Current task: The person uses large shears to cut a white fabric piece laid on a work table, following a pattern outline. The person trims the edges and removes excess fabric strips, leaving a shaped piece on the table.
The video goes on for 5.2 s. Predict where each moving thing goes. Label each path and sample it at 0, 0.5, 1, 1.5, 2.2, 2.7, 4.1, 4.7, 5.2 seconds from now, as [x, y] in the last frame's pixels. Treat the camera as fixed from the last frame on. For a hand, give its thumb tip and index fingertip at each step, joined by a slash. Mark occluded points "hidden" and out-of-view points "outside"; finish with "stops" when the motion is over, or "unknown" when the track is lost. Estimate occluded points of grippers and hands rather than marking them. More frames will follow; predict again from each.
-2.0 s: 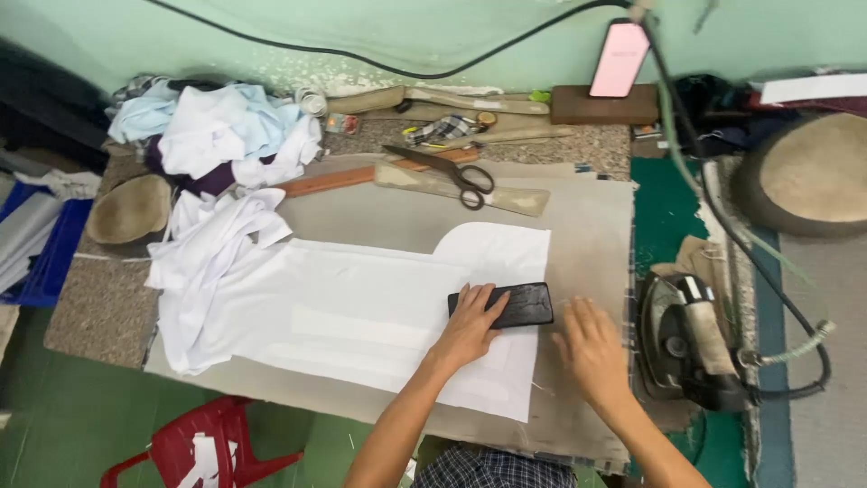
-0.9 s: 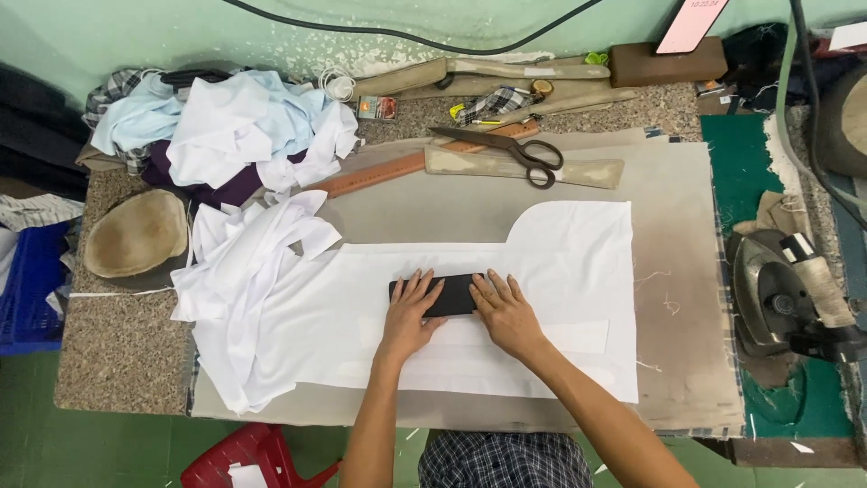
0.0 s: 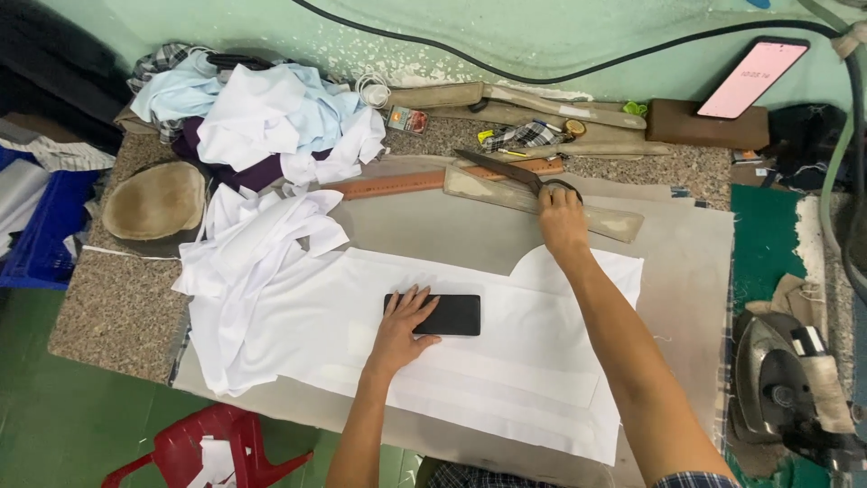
black rectangular weight block: [433, 314] [433, 308] [473, 229] [486, 214] stops
large tailor's shears: [526, 178] [567, 260] [673, 418] [689, 395] [695, 452] [696, 454] [717, 478] [673, 479] [665, 474]
left hand: [442, 338]/[439, 298] [434, 334]/[439, 298] [488, 272]/[483, 242] [637, 412]/[598, 378] [602, 476]/[564, 464] [600, 476]/[564, 458] [618, 472]/[618, 462] [605, 456]/[609, 458] [605, 457]/[611, 458]
right hand: [552, 213]/[547, 189] [559, 301]/[579, 277] [642, 468]/[638, 435] [720, 458]/[686, 430] outside/[725, 477] outside/[724, 457] outside/[749, 482] outside outside

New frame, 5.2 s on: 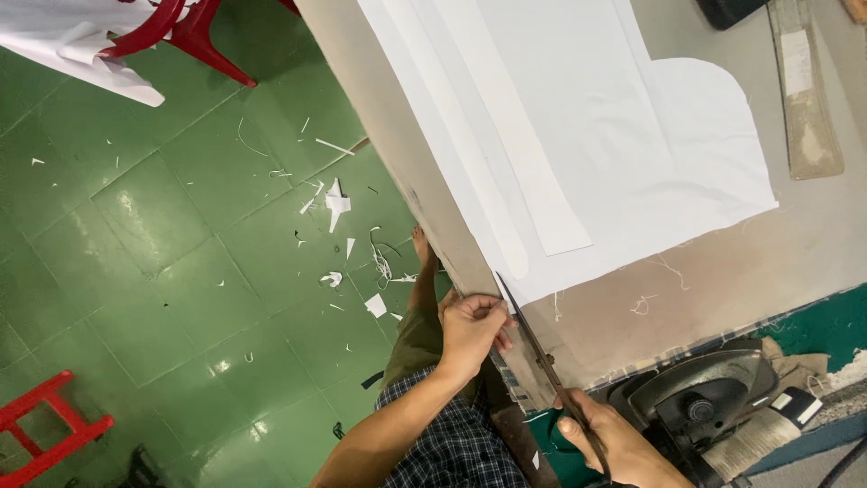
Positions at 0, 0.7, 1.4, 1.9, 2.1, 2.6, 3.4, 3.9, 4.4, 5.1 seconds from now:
large tailor's shears: [545, 361] [518, 320] [489, 248] [467, 208] [476, 218] [473, 207] [446, 142] [418, 84] [390, 38] outside
thin white fabric strip: [505, 301] [505, 300] [510, 288] [505, 270] [356, 155] [431, 180] [442, 208] [449, 215] [461, 220] [475, 221]
left hand: [507, 306]/[511, 311] [497, 316]/[502, 316] [500, 315]/[502, 321] [477, 316]/[484, 313] [167, 125]/[141, 117] [417, 123]/[411, 113] [418, 119]/[410, 117] [407, 102]/[400, 107] stops
right hand: [559, 413]/[546, 410] [535, 375]/[510, 345] [502, 298]/[492, 293] [480, 261]/[480, 275] [489, 264]/[480, 276] [485, 247]/[474, 261] [449, 178]/[457, 206] [426, 108]/[429, 145] [394, 58]/[407, 109] [358, 7]/[371, 56]

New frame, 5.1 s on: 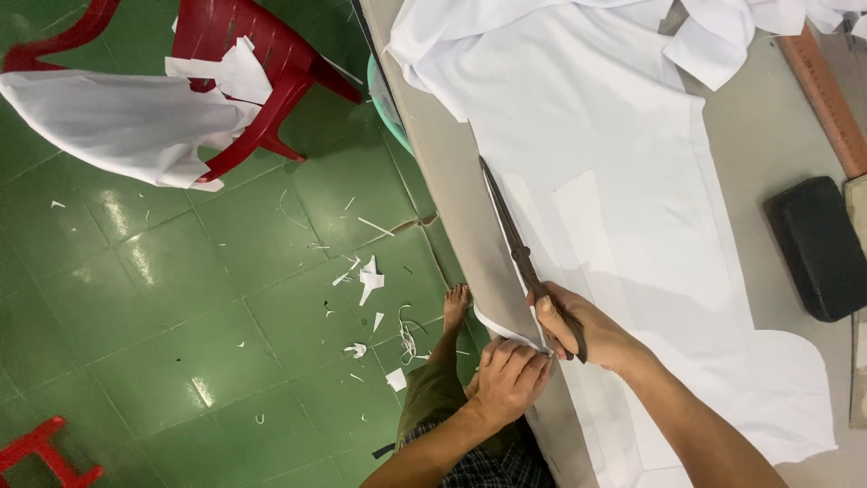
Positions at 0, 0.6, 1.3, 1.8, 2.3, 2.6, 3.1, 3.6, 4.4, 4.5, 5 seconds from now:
large tailor's shears: [522, 253] [728, 463] outside [488, 395] [458, 396] [462, 388] [466, 394] outside outside outside [494, 467]
thin white fabric strip: [522, 339] [352, 253] [371, 181] stops
left hand: [546, 354]/[544, 356] [337, 285]/[286, 268] outside/[625, 451] [518, 245]/[550, 199] [518, 242]/[545, 203] [518, 241]/[543, 205] [516, 240]/[544, 205] [521, 318]/[563, 279] [534, 437]/[583, 409] [533, 436]/[582, 410] [518, 415]/[566, 390]
right hand: [535, 299]/[523, 312] outside/[674, 467] outside [444, 432]/[421, 412] [421, 432]/[398, 396] [423, 421]/[404, 388] [428, 423]/[406, 395] outside/[431, 471] outside outside outside/[439, 461]

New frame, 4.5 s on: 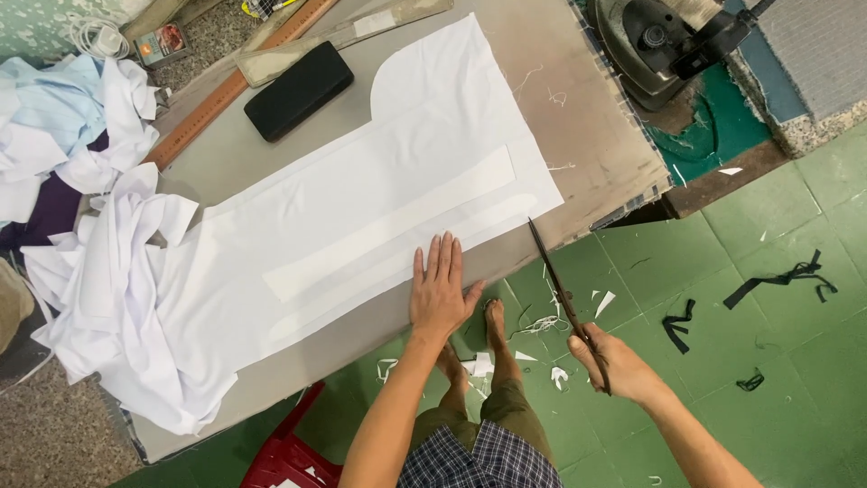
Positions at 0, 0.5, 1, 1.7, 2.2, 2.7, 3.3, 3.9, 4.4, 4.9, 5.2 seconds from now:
large tailor's shears: [562, 297] [507, 321] [428, 378] [362, 397] [365, 397] [315, 429] [326, 424] [559, 310] [602, 256] stops
left hand: [485, 282]/[456, 240] [467, 296]/[439, 258] [377, 334]/[344, 302] [330, 352]/[298, 326] [327, 353]/[296, 328] [278, 368]/[246, 351] [282, 368]/[251, 347] [278, 368]/[246, 349] [545, 238]/[510, 206] [553, 226]/[513, 197] [553, 226]/[512, 198]
right hand: [567, 340]/[573, 355] [519, 363]/[514, 369] [439, 424]/[444, 434] [364, 441]/[382, 446] [365, 440]/[381, 440] [321, 473]/[341, 483] [331, 461]/[345, 467] [576, 345]/[557, 357] [627, 292]/[606, 305] stops

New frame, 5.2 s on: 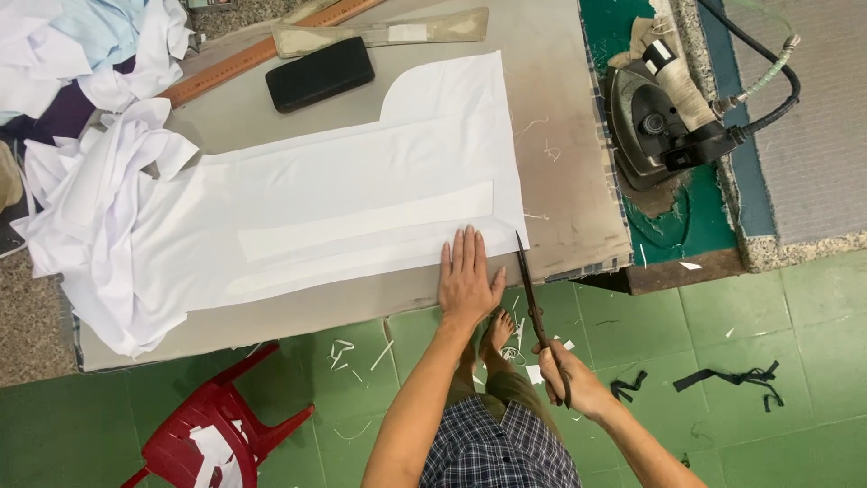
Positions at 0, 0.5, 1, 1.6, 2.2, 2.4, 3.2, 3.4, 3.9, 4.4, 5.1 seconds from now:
large tailor's shears: [535, 312] [532, 302] [539, 299] [582, 261] [567, 250] [566, 247] [575, 219] [576, 209] [550, 204] [539, 206] [538, 204]
left hand: [505, 269]/[477, 232] [505, 268]/[478, 231] [505, 269]/[478, 232] [508, 265]/[474, 241] [527, 253]/[494, 239] [528, 252]/[493, 239] [532, 248]/[492, 238] [531, 249]/[492, 238] [510, 241]/[466, 240] stops
right hand: [541, 351]/[529, 358] [538, 344]/[530, 354] [550, 339]/[538, 348] [623, 285]/[607, 299] [604, 275]/[593, 283] [602, 272]/[594, 280] [618, 231]/[617, 236] [620, 220]/[634, 224] [591, 198]/[587, 217] [579, 204]/[580, 213] [580, 204]/[586, 208]

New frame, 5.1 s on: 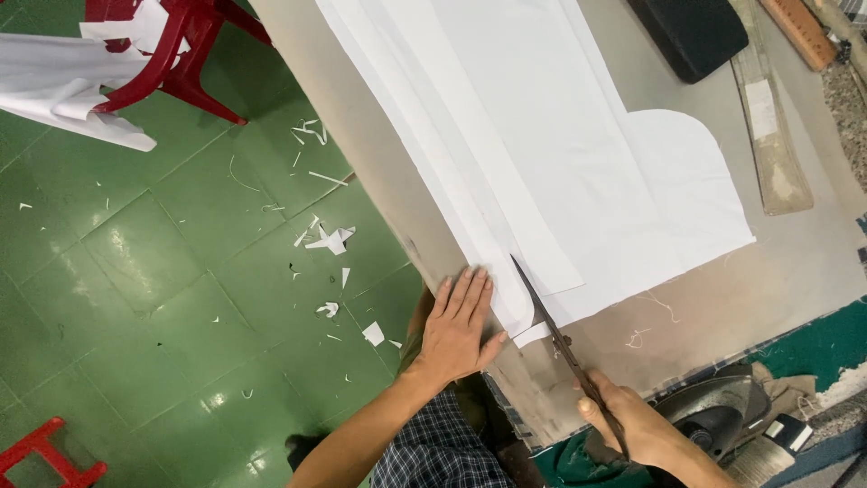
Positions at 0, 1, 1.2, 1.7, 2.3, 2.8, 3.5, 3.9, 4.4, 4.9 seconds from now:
large tailor's shears: [559, 342] [537, 303] [538, 303] [530, 284] [517, 263] [517, 260] [495, 220] [498, 222] [481, 190] [477, 177]
left hand: [507, 331]/[491, 279] [495, 295]/[470, 242] [494, 295]/[469, 242] [473, 250]/[442, 193] [472, 250]/[443, 194] [466, 244]/[438, 189] [448, 194]/[415, 139] [449, 197]/[416, 142] [426, 137]/[392, 85] [425, 134]/[390, 81]
right hand: [578, 400]/[570, 392] [554, 353]/[543, 357] [552, 354]/[547, 357] [547, 332]/[534, 339] [533, 310]/[525, 317] [535, 304]/[525, 323] [508, 260]/[502, 274] [510, 262]/[510, 276] [491, 227]/[489, 243] [485, 212]/[490, 232]

